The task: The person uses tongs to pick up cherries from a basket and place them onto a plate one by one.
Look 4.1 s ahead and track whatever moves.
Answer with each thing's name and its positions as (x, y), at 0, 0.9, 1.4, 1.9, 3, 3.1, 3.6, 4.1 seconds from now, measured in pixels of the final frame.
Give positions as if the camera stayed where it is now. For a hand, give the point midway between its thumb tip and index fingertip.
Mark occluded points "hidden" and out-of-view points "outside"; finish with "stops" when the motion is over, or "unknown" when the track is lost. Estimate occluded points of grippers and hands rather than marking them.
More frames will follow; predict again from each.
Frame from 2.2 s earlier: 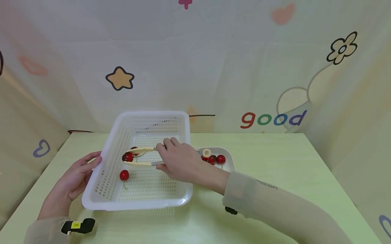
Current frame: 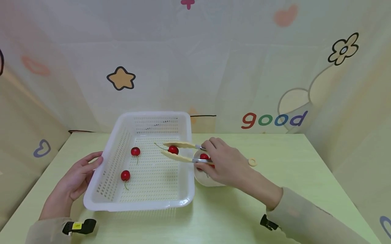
cream-tipped metal tongs: (203, 155) (234, 157) (244, 163) (249, 168) (241, 158) (239, 157) (231, 154) (218, 152)
red cherry: (173, 150) (203, 147) (215, 154) (221, 164) (220, 168) stops
right hand: (202, 157) (228, 157) (239, 162) (244, 169) (234, 156) (234, 155) (226, 152) (215, 152)

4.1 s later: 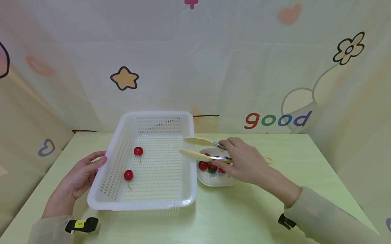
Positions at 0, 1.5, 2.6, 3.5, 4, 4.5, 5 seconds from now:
cream-tipped metal tongs: (221, 152) (190, 148) (165, 151) (161, 150) stops
red cherry: (139, 151) (139, 151) (139, 151) (135, 151) (134, 153) (129, 154) (129, 152)
right hand: (217, 152) (189, 149) (168, 154) (164, 154) stops

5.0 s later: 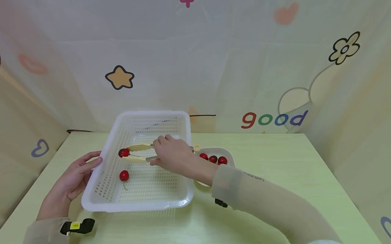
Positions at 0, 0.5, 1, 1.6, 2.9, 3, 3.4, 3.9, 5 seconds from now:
cream-tipped metal tongs: (156, 152) (163, 151) (171, 151) (177, 152) (205, 151) (207, 151) (216, 153) (224, 156) (238, 163)
red cherry: (124, 152) (129, 151) (134, 150) (139, 150) (166, 142) (168, 142) (177, 142) (186, 143) (202, 150)
right hand: (160, 154) (167, 154) (173, 154) (179, 156) (204, 152) (206, 152) (213, 154) (220, 155) (233, 160)

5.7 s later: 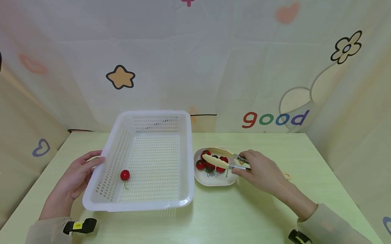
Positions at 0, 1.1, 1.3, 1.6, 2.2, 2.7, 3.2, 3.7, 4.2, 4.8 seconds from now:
cream-tipped metal tongs: (239, 163) (238, 164) (239, 162) (239, 161) (239, 157) (232, 150) (225, 149) (216, 151) (212, 151) (206, 153)
red cherry: (206, 155) (210, 158) stops
right hand: (236, 161) (235, 161) (235, 160) (235, 159) (234, 156) (228, 149) (221, 149) (213, 151) (210, 152) (205, 153)

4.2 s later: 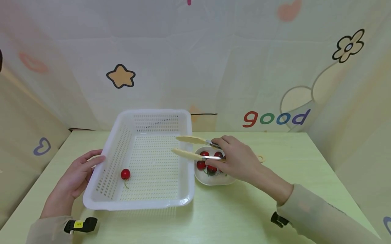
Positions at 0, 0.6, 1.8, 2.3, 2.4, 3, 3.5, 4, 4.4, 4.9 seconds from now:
cream-tipped metal tongs: (213, 150) (207, 152) (197, 154) (193, 151) (192, 150) (176, 158) (162, 164) (158, 167) (157, 170) (158, 170)
red cherry: (125, 174) (125, 174) (125, 174) (125, 174) (125, 174) (125, 174) (125, 174) (125, 174) (125, 174) (133, 172)
right hand: (210, 151) (205, 152) (196, 155) (193, 152) (191, 151) (176, 160) (164, 167) (160, 168) stops

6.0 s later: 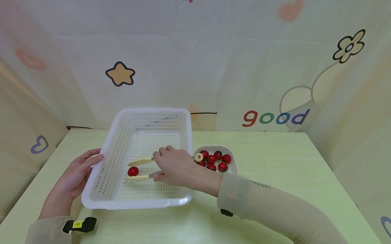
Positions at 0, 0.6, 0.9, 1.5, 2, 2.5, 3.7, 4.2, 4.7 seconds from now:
cream-tipped metal tongs: (160, 166) (161, 168) (164, 165) (173, 160) (187, 154) (207, 150) (237, 160) (244, 169) (249, 169)
red cherry: (133, 171) (137, 173) (136, 169) (141, 160) (154, 151) (174, 143) (206, 152) (215, 164) (220, 164)
right hand: (161, 166) (163, 167) (165, 165) (175, 161) (188, 156) (205, 152) (233, 161) (238, 168) (244, 169)

